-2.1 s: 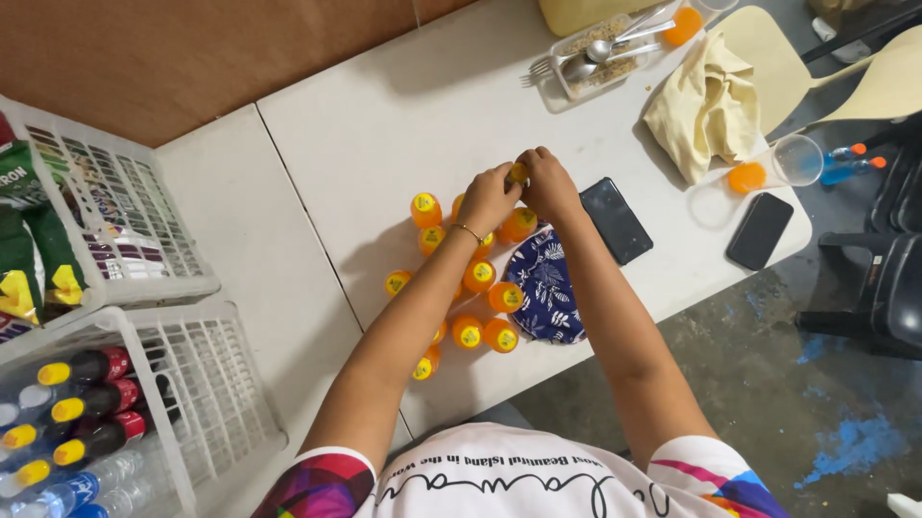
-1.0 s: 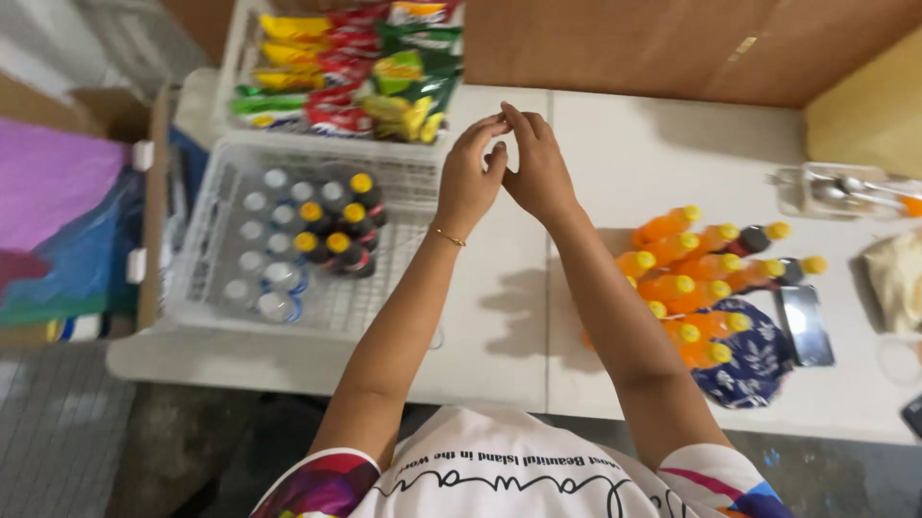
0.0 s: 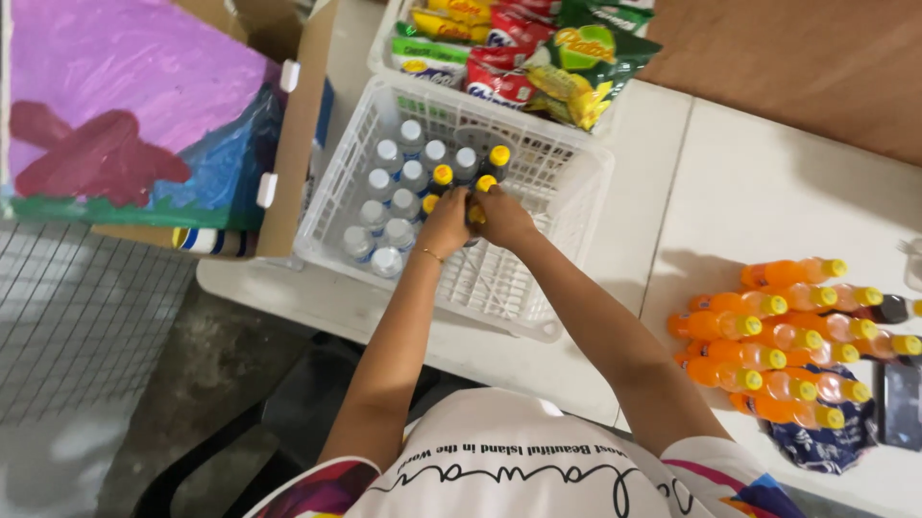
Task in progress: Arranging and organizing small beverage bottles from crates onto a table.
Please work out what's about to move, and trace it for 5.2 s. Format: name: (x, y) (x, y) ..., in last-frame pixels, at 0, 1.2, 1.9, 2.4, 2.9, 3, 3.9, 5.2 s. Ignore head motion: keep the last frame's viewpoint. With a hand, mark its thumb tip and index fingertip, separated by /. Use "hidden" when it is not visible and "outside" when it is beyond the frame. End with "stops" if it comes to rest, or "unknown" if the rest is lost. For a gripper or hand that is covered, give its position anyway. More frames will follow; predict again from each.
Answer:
cola bottle with yellow cap: (474, 220) (886, 231) (830, 245) (846, 263) stops
cola bottle with yellow cap: (486, 189) (486, 189) (486, 189) (486, 189) (486, 189) (486, 189) (507, 214) (841, 236)
left hand: (464, 225)/(471, 194) (872, 240)/(896, 222) (817, 243)/(831, 235) (861, 185)/(875, 151) (561, 150)/(571, 126) (533, 171)/(530, 158) (498, 220)/(498, 212) (822, 261)/(835, 208)
right hand: (474, 229)/(477, 202) (893, 233)/(912, 216) (822, 247)/(833, 236) (866, 179)/(891, 155) (574, 150)/(574, 125) (525, 172)/(529, 156) (527, 209)/(536, 202) (858, 242)/(895, 223)

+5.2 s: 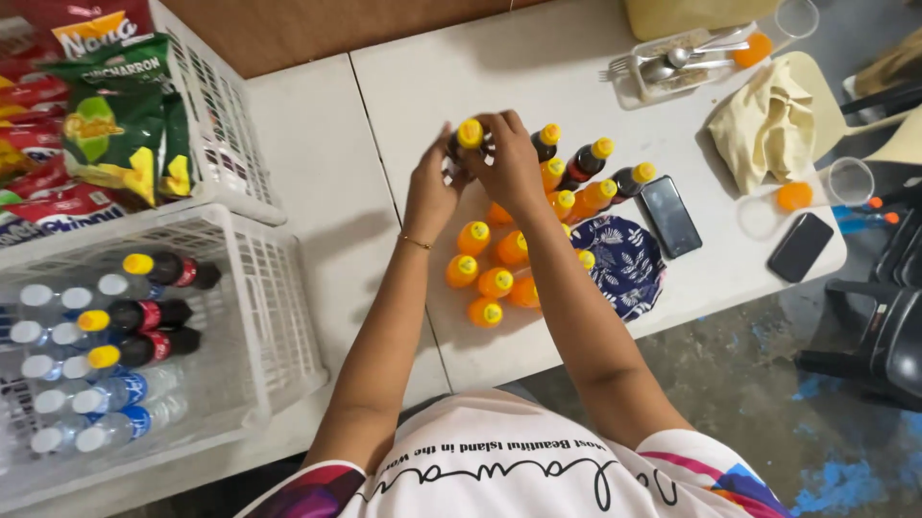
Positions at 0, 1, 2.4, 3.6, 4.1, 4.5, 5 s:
cola bottle with yellow cap: (465, 148) (469, 190) (453, 191) stops
cola bottle with yellow cap: (144, 348) (144, 348) (138, 347) (470, 104) (465, 126) (466, 146) (466, 146)
left hand: (472, 175)/(447, 127) (457, 185)/(448, 153) (160, 348)/(132, 335) (451, 118)/(458, 92) (455, 144)/(457, 126) (396, 137)/(392, 112) (123, 249)/(99, 233)
right hand: (466, 151)/(474, 121) (453, 172)/(459, 143) (130, 349)/(126, 325) (467, 102)/(474, 73) (465, 127)/(467, 108) (426, 128)/(430, 82) (166, 230)/(126, 201)

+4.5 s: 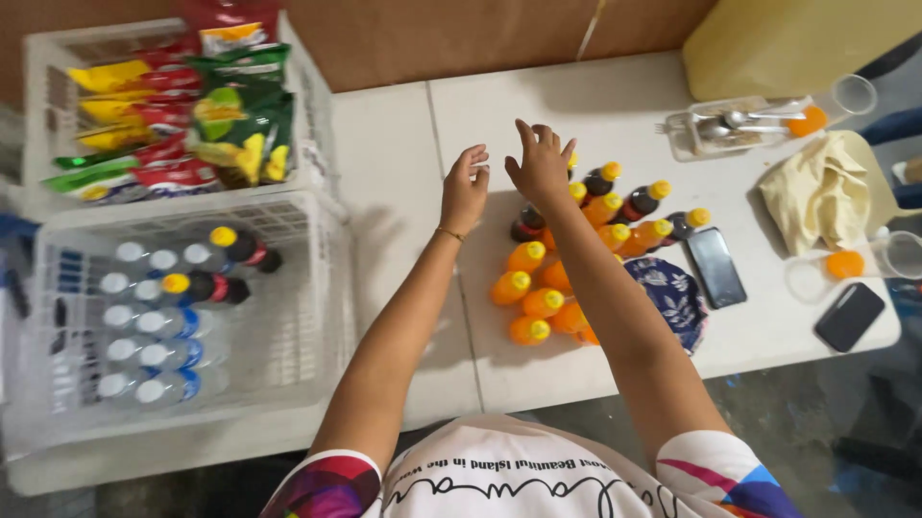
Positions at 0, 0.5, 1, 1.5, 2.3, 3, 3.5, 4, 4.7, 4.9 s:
cola bottle with yellow cap: (246, 249) (246, 249) (265, 257) (245, 259) (477, 229) (489, 240) (508, 257) stops
cola bottle with yellow cap: (205, 288) (205, 288) (205, 288) (205, 288) (205, 288) (205, 288) (205, 288) (209, 299) (226, 292) (243, 249)
left hand: (484, 169)/(484, 145) (230, 240)/(214, 222) (267, 262)/(252, 238) (263, 268)/(239, 238) (489, 246)/(484, 221) (481, 247)/(482, 218) (368, 258)/(357, 218) (221, 307)/(183, 289) (228, 310)/(201, 278) (242, 277)/(206, 240)
right hand: (511, 163)/(521, 122) (271, 227)/(245, 197) (272, 256)/(272, 237) (246, 265)/(242, 239) (474, 232)/(477, 207) (488, 238)/(492, 222) (374, 239)/(367, 224) (217, 309)/(193, 285) (203, 306)/(191, 272) (217, 273)/(187, 237)

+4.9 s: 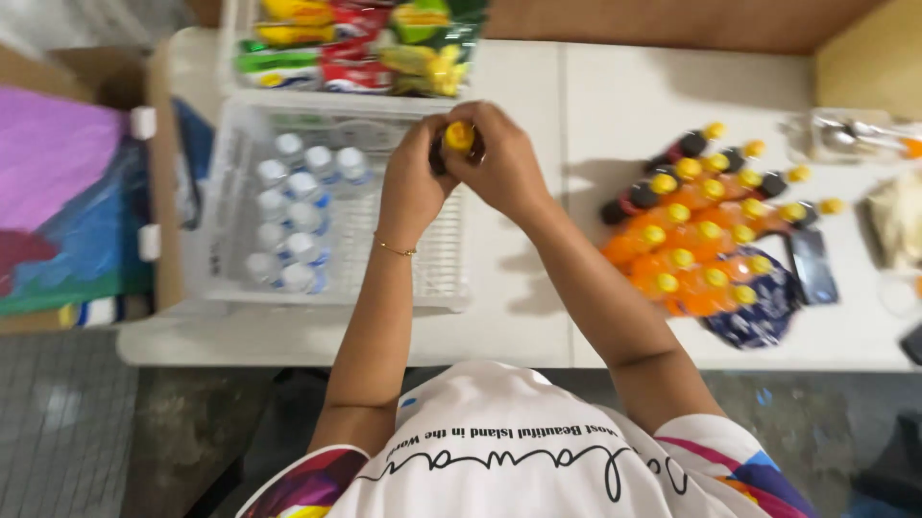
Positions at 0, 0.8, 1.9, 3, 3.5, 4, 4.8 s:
cola bottle with yellow cap: (455, 147) (654, 160) (640, 185) stops
water bottle with white cap: (301, 279) (301, 279) (301, 279) (301, 297) (478, 228) (608, 217) (596, 231)
left hand: (465, 167)/(451, 124) (643, 167)/(651, 148) (495, 206)/(495, 178) (314, 305)/(293, 277) (497, 249)/(464, 192) (606, 235)/(596, 195) (581, 241)/(579, 204)
right hand: (453, 157)/(450, 115) (652, 161)/(661, 136) (500, 189)/(492, 171) (319, 310)/(303, 288) (470, 234)/(467, 191) (606, 222)/(611, 193) (591, 226)/(598, 207)

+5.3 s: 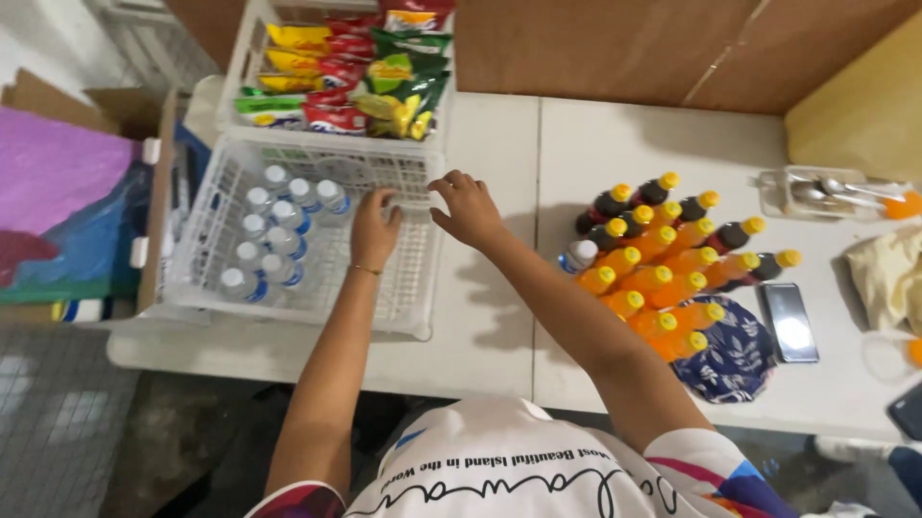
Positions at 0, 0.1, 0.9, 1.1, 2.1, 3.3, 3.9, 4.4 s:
water bottle with white cap: (282, 269) (282, 269) (301, 251) (293, 249) (529, 254) (533, 285) stops
water bottle with white cap: (246, 285) (246, 285) (246, 285) (246, 285) (246, 285) (246, 285) (267, 261) (264, 261)
left hand: (399, 212)/(395, 191) (355, 226)/(344, 206) (298, 256)/(299, 243) (290, 255)/(294, 241) (531, 262)/(530, 232) (398, 236)/(397, 211) (261, 259)/(261, 260) (247, 253)/(251, 254)
right hand: (434, 213)/(431, 189) (399, 225)/(394, 198) (315, 270)/(306, 245) (306, 260)/(300, 236) (525, 266)/(536, 236) (427, 217)/(428, 183) (267, 272)/(252, 251) (269, 272)/(270, 257)

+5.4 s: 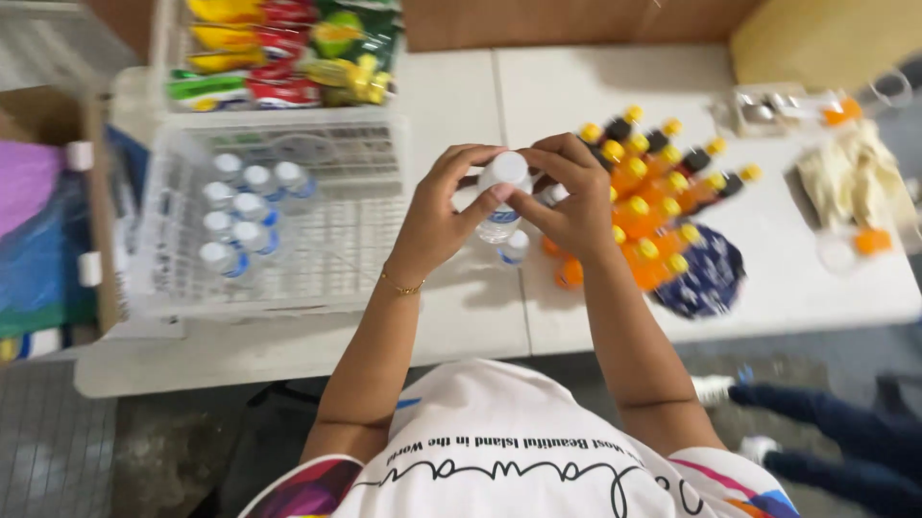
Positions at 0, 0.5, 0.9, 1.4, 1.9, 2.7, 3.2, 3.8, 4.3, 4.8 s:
water bottle with white cap: (500, 197) (606, 255) (568, 266) (565, 263) (556, 268) (540, 276) (540, 276) (540, 276) (540, 276) hidden
water bottle with white cap: (225, 259) (225, 259) (225, 259) (225, 259) (225, 259) (204, 266) (218, 262) (258, 243) (513, 230) (595, 284)
left hand: (510, 188)/(506, 149) (612, 260)/(614, 233) (562, 276)/(568, 255) (560, 273)/(568, 249) (501, 247)/(502, 232) (217, 275)/(188, 258) (206, 273)/(203, 266) (274, 267)/(245, 227) (524, 266)/(514, 205) (601, 309)/(597, 263)
right hand: (505, 191)/(516, 157) (606, 262)/(621, 238) (568, 280)/(576, 256) (565, 275)/(569, 250) (506, 232)/(503, 207) (214, 266)/(196, 249) (213, 276)/(197, 257) (249, 255)/(234, 220) (505, 233)/(524, 198) (599, 288)/(614, 264)

